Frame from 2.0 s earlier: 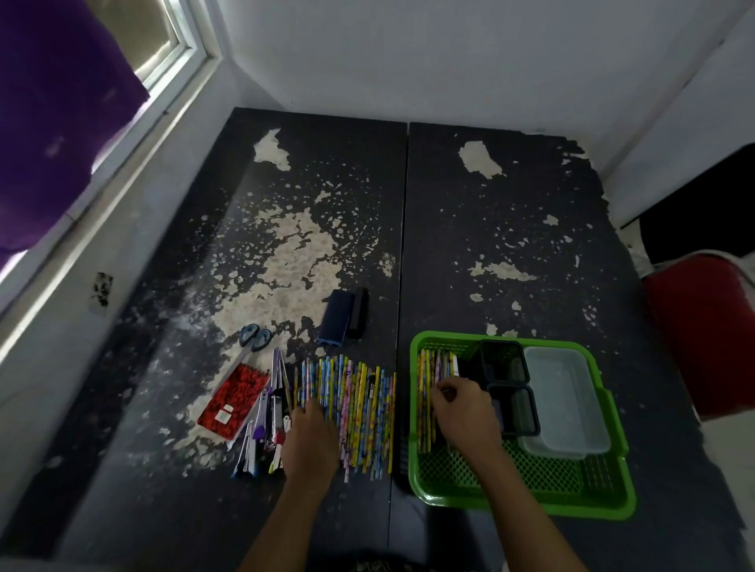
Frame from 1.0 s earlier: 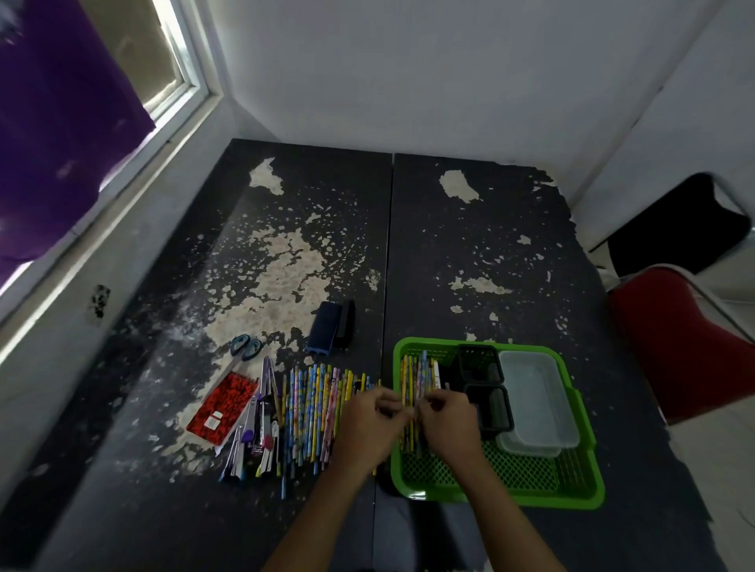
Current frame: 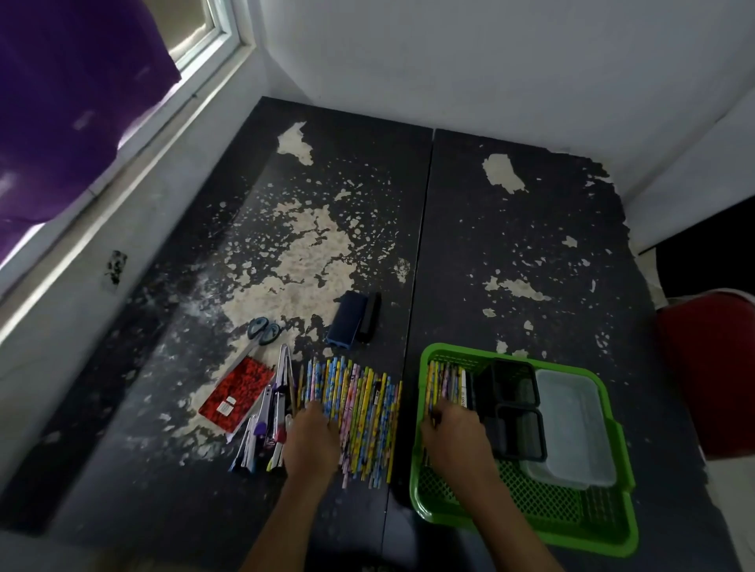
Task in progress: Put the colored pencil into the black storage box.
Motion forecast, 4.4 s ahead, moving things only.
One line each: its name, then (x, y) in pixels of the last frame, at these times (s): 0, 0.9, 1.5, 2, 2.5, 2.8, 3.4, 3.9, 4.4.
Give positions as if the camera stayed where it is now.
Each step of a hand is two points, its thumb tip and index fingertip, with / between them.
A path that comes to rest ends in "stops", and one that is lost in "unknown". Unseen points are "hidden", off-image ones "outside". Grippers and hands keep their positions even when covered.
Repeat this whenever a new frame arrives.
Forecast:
blue patterned pencil: (310, 382) (444, 374) (461, 381) (459, 374) hidden hidden hidden hidden hidden
pink and blue patterned pencil: hidden hidden hidden hidden (328, 378) (398, 382) (467, 394) hidden hidden
pink patterned pencil: hidden hidden hidden hidden hidden hidden (387, 394) (413, 385) (473, 400)
left hand: (332, 418)/(329, 417) (441, 409)/(433, 398) (320, 412)/(312, 393) (315, 413)/(313, 410) (331, 401)/(327, 391) (395, 391)/(396, 380) (388, 401)/(397, 403) (415, 398)/(418, 391) (303, 424)/(305, 418)
right hand: (428, 418)/(435, 432) (433, 389)/(429, 403) (474, 408)/(468, 411) (440, 393)/(449, 398) (441, 396)/(443, 392) (403, 405)/(396, 406) (480, 417)/(473, 413) (426, 412)/(415, 421) (480, 429)/(476, 433)

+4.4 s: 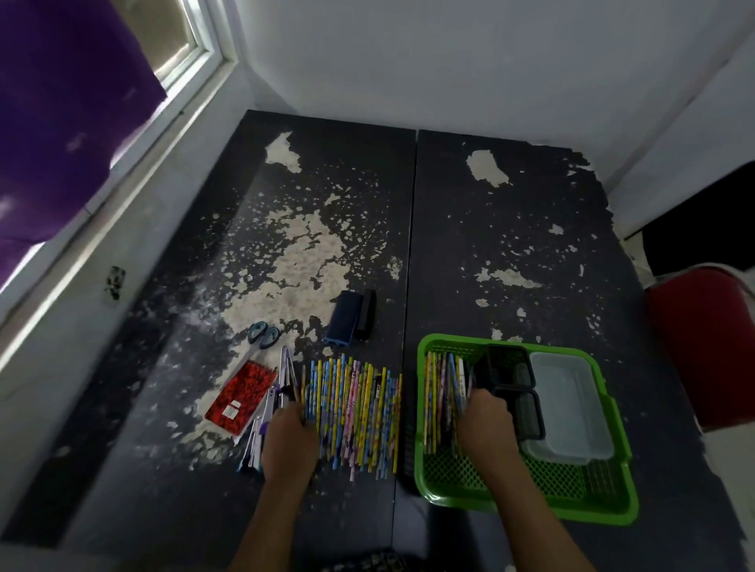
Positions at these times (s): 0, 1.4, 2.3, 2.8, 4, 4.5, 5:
blue patterned pencil: hidden (308, 394) (467, 374) hidden hidden hidden hidden
pink pencil: hidden hidden hidden (347, 397) (465, 361) (475, 378) (471, 377)
left hand: (307, 421)/(309, 416) (314, 433)/(312, 429) (346, 427)/(341, 422) (340, 423)/(338, 434) (438, 406)/(436, 420) (373, 422)/(363, 407) (371, 408)/(364, 413)
right hand: (478, 413)/(475, 416) (435, 422)/(441, 423) (463, 404)/(461, 397) (435, 392)/(443, 401) (448, 379)/(448, 380) (468, 417)/(463, 408) (454, 407)/(452, 406)

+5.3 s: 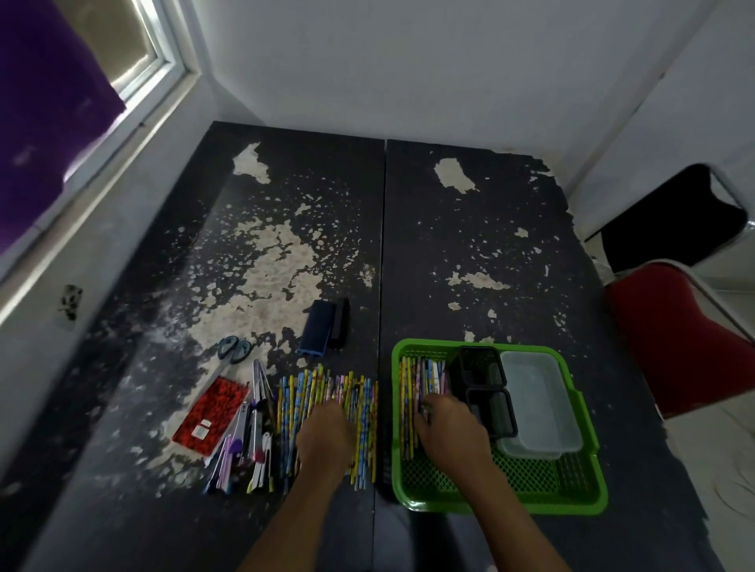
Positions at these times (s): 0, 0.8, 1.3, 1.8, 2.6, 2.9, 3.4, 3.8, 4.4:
pale patterned pencil: (329, 390) (436, 383) hidden hidden hidden hidden hidden hidden hidden
light pink patterned pencil: hidden hidden hidden (320, 416) (411, 391) (434, 379) hidden hidden hidden
light blue patterned pencil: hidden hidden hidden hidden hidden hidden hidden (292, 402) (422, 380)
left hand: (346, 416)/(339, 421) (427, 413)/(423, 416) (332, 444)/(324, 432) (326, 448)/(318, 434) (408, 413)/(408, 406) (382, 409)/(381, 407) (294, 443)/(295, 431) (298, 433)/(302, 430) (334, 422)/(334, 418)
right hand: (418, 409)/(421, 410) (431, 388)/(436, 371) (437, 380)/(435, 385) (421, 418)/(419, 419) (412, 397)/(411, 391) (423, 406)/(422, 403) (443, 389)/(437, 391) (411, 405)/(415, 409) (420, 398)/(423, 403)

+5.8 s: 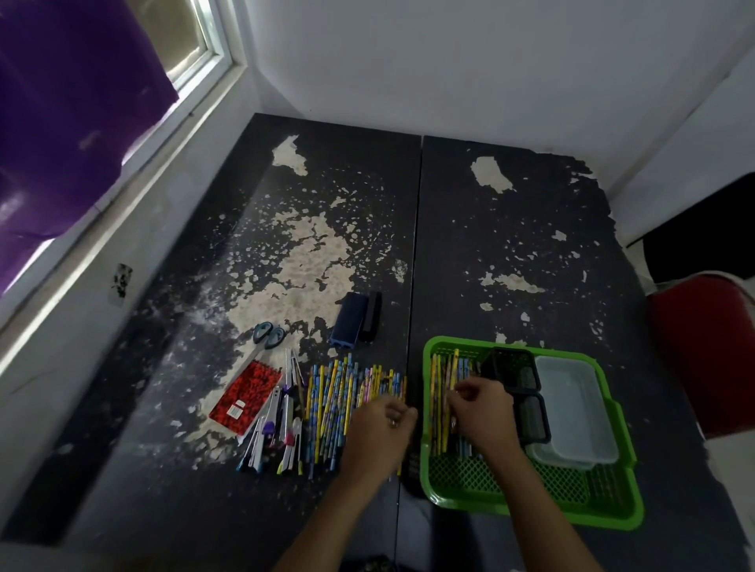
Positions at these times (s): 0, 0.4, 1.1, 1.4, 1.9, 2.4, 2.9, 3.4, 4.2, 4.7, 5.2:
blue patterned pencil: hidden hidden hidden (320, 389) (412, 372) (450, 379) hidden hidden hidden hidden hidden
yellow patterned pencil: hidden hidden (309, 391) (309, 391) (309, 391) (309, 391) (309, 391) (321, 385) (453, 384) (453, 383) hidden
left hand: (412, 408)/(408, 411) (320, 422)/(316, 410) (328, 421)/(323, 424) (328, 422)/(322, 428) (421, 388)/(413, 381) (306, 412)/(308, 420) (310, 416)/(313, 417) (339, 401)/(335, 416) (308, 391)/(307, 399) (313, 403)/(304, 402) (333, 411)/(328, 416)
right hand: (450, 393)/(452, 396) (478, 393)/(471, 394) (460, 423)/(463, 433) (468, 419)/(469, 426) (418, 403)/(413, 407) (438, 404)/(443, 405) (454, 425)/(451, 429) (443, 398)/(438, 401) (448, 396)/(457, 399) (446, 396)/(448, 400) (442, 388)/(438, 390)

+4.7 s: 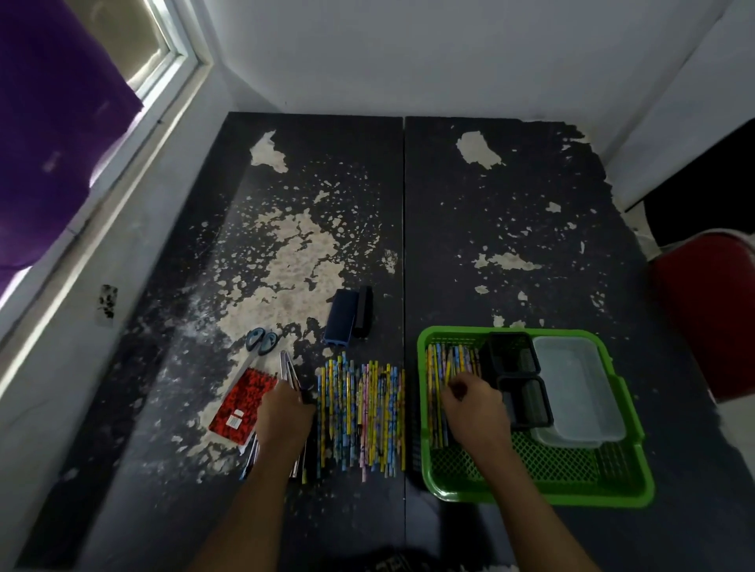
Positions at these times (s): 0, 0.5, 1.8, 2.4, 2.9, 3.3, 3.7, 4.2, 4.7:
blue patterned pencil: hidden hidden hidden (402, 387) (456, 377) hidden hidden hidden hidden
yellow pencil: hidden hidden hidden (331, 413) (331, 413) (331, 413) (326, 396) (328, 381) (462, 446)
left hand: (309, 407)/(300, 407) (329, 414)/(325, 419) (322, 409)/(318, 410) (417, 402)/(408, 400) (402, 452)/(401, 443) (379, 438)/(376, 429) (324, 431)/(322, 426) (333, 413)/(328, 407) (457, 460)/(456, 452)
right hand: (443, 388)/(445, 393) (436, 381)/(433, 383) (458, 387)/(456, 388) (423, 426)/(415, 417) (468, 397)/(458, 391) (467, 416)/(468, 417) (517, 450)/(517, 433) (505, 454)/(507, 437) (460, 455)/(460, 440)

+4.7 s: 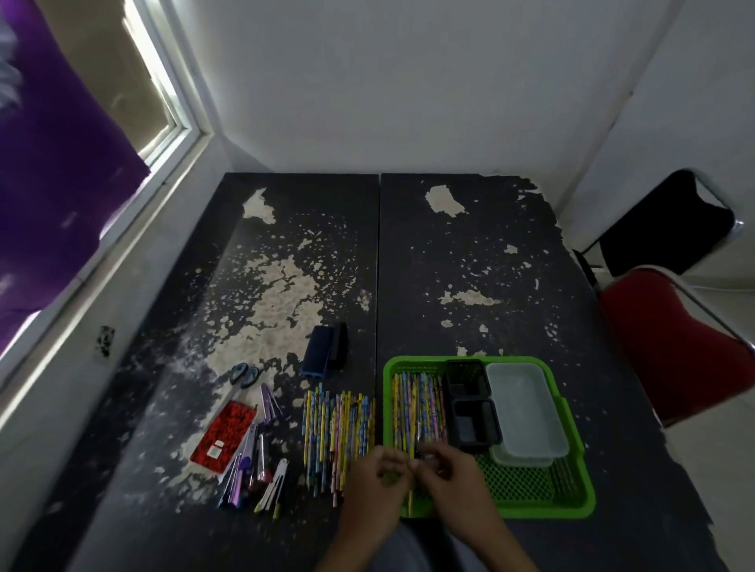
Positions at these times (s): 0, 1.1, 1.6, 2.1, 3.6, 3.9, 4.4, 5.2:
yellow patterned pencil: (308, 425) (304, 415) (299, 411) (398, 392) hidden hidden hidden hidden
blue and white patterned pencil: hidden hidden hidden (308, 428) (308, 428) (305, 432) (341, 389) (419, 396)
left hand: (410, 473)/(408, 465) (307, 456)/(306, 456) (306, 443)/(311, 457) (393, 438)/(393, 444) (302, 471)/(305, 473) (307, 466)/(304, 472) (347, 427)/(340, 441) (300, 427)/(297, 423)
right hand: (412, 468)/(412, 453) (418, 440)/(420, 439) (403, 427)/(401, 424) (399, 421)/(397, 416) (401, 430)/(407, 436) (399, 434)/(404, 438) (391, 413)/(389, 414) (418, 427)/(418, 433)

